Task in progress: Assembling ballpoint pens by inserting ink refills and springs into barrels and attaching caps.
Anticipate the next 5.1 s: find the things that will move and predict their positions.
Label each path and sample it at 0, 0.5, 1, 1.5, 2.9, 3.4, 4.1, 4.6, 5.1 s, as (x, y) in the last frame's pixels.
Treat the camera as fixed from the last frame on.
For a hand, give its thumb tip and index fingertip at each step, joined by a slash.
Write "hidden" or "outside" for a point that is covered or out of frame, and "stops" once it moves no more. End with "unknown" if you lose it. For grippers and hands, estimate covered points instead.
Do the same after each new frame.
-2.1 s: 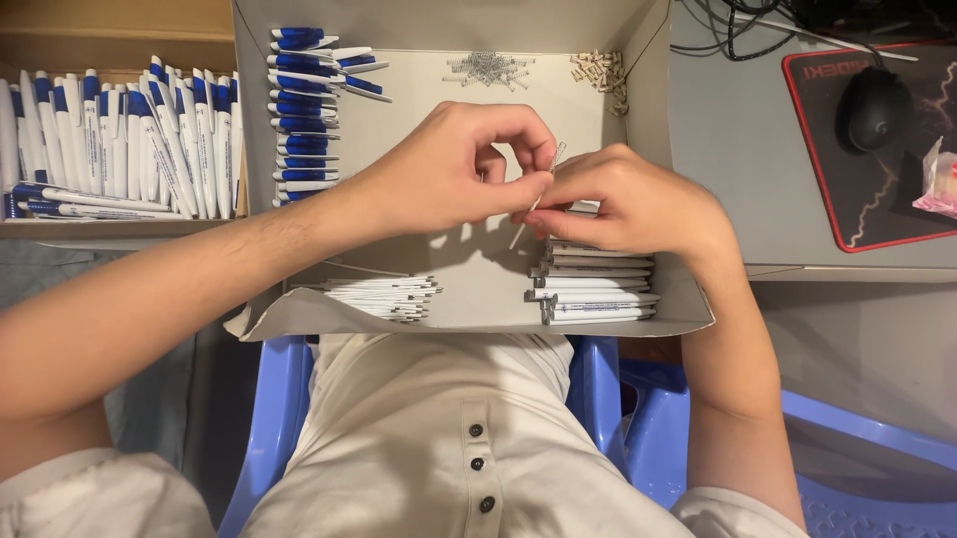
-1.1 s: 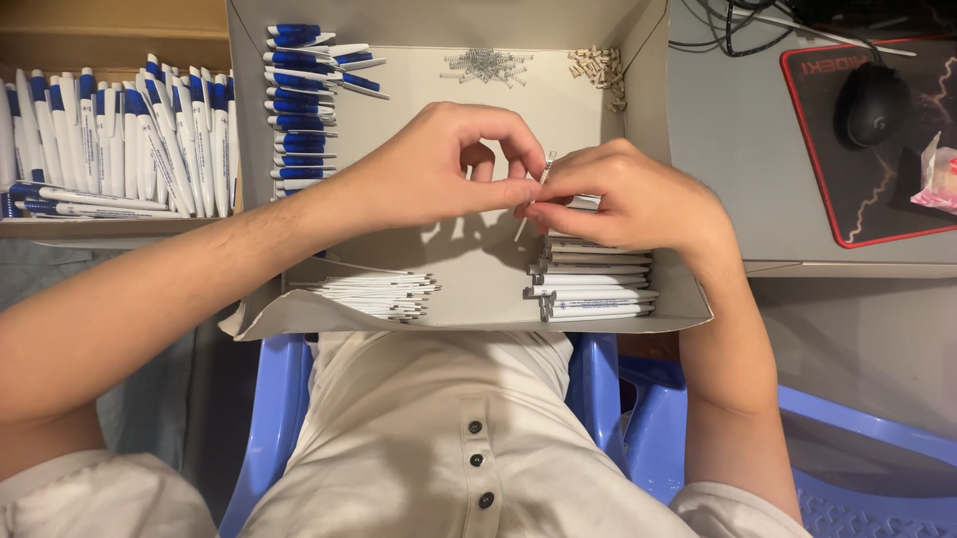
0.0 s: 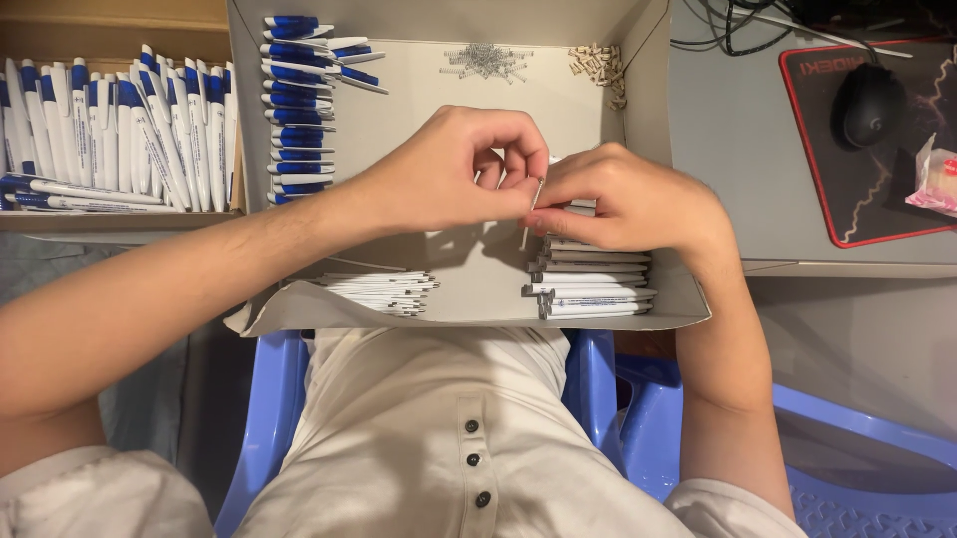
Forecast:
thin white ink refill: (532, 209) (528, 205) (496, 261) (493, 265) (500, 137) (500, 121) stops
small metal spring: hidden hidden hidden hidden hidden (444, 69) (447, 70) (449, 73) (467, 84)
left hand: (529, 192)/(539, 183) (519, 197)/(531, 185) (481, 212)/(485, 205) (467, 242)/(473, 242) (434, 40)/(435, 51) (425, 49)/(428, 55) (434, 55)/(437, 62) (435, 54)/(440, 63) (488, 111)/(481, 99)
right hand: (534, 217)/(520, 224) (530, 222)/(524, 224) (538, 208)/(522, 215) (539, 204)/(521, 212) (546, 168)/(540, 182) stops

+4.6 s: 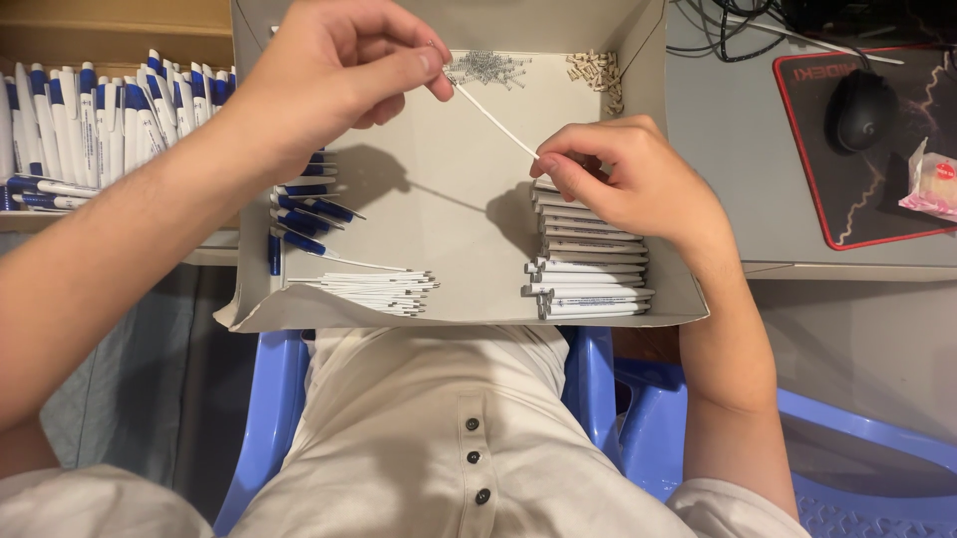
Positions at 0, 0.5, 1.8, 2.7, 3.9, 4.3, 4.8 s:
thin white ink refill: (501, 126) (503, 127) (429, 130) (467, 150) hidden hidden hidden
small metal spring: (449, 76) (466, 87) (466, 133) hidden hidden hidden hidden
white pen barrel: hidden hidden (520, 146) (506, 165) (497, 175) (496, 179) (490, 181)
blue pen cap with white clip: hidden hidden hidden hidden (324, 109) (383, 121) (437, 186)
left hand: (435, 58)/(440, 67) (487, 113)/(480, 102) (444, 134)/(459, 134) (466, 162)/(474, 151) (264, 91)/(287, 104) (387, 134)/(384, 114) (436, 193)/(485, 163)
right hand: (544, 162)/(539, 176) (542, 167)/(537, 179) (556, 184)/(513, 161) (543, 195)/(494, 176) (542, 199)/(491, 173) (544, 199)/(491, 181) (544, 200)/(493, 182)

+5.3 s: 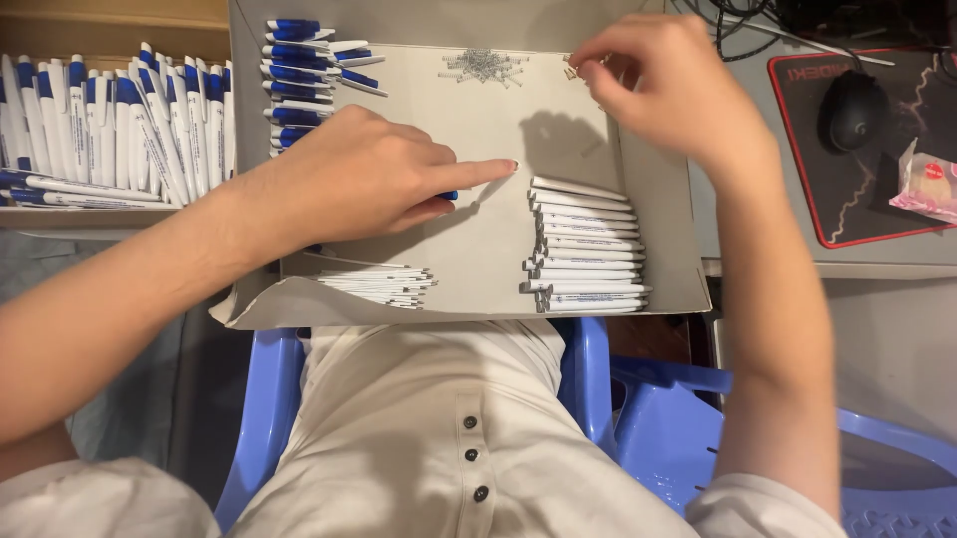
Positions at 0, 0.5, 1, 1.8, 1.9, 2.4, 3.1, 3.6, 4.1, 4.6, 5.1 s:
blue pen cap with white clip: (444, 196) (437, 195) (427, 191) (417, 192) (416, 197) (418, 197) (420, 198) (420, 201) (420, 195) hidden hidden
small beige plastic click piece: hidden hidden hidden hidden hidden (534, 141) (510, 152) (501, 160) (496, 166) (491, 172) (491, 176)
left hand: (439, 199)/(506, 165) (441, 203)/(502, 165) (437, 204)/(498, 156) (428, 209)/(496, 152) (429, 211)/(496, 154) (429, 213)/(499, 153) (430, 215)/(498, 160) (428, 218)/(498, 164) (429, 208)/(482, 154) (455, 153)/(469, 154) (447, 150)/(471, 166)
right hand: (596, 70)/(577, 74) (620, 86)/(611, 95) (604, 105)/(615, 106) (575, 98)/(584, 98) (576, 110)/(588, 114) (557, 145)/(552, 146) (528, 148)/(511, 146) (513, 161)/(508, 158) (501, 158)/(490, 148) (492, 190)/(496, 172) (487, 194)/(490, 184)

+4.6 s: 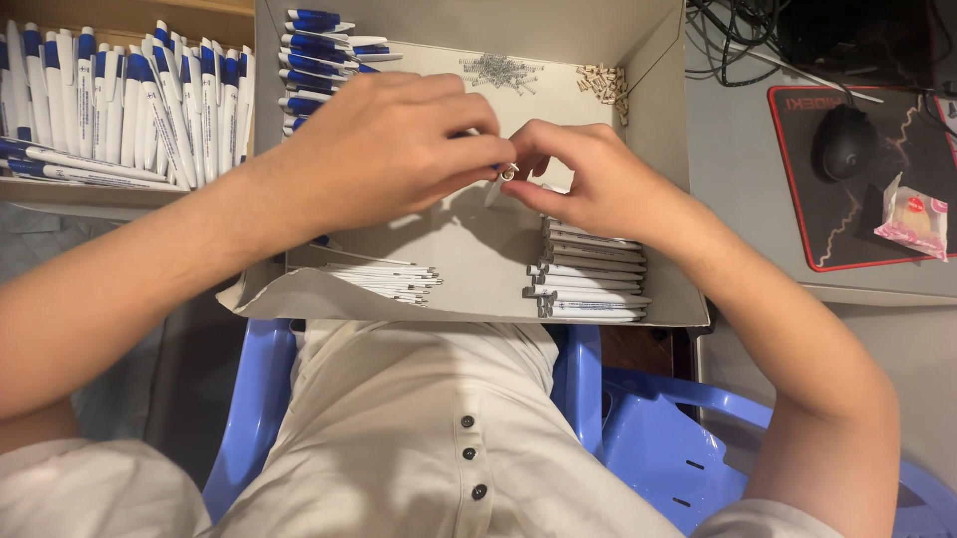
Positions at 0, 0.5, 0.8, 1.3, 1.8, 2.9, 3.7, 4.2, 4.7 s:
white pen barrel: (499, 187) (500, 189) (499, 190) (503, 190) (509, 180) (525, 176) (493, 138) (493, 147) (490, 150)
blue pen cap with white clip: hidden hidden hidden hidden (482, 169) (468, 171) (414, 135) (418, 142) (423, 143)
left hand: (477, 151)/(493, 153) (470, 148)/(494, 165) (468, 160)/(501, 170) (466, 168)/(509, 171) (477, 175)/(467, 166) (480, 186)/(489, 173) (414, 144)/(428, 144) (414, 151)/(419, 152) (414, 151)/(427, 160)
right hand: (508, 191)/(514, 174) (503, 195)/(506, 185) (502, 196)/(505, 187) (498, 202)/(493, 196) (503, 188)/(514, 189) (503, 187)/(513, 169) (529, 146)/(510, 141) (530, 155)/(508, 151) (527, 155)/(511, 153)

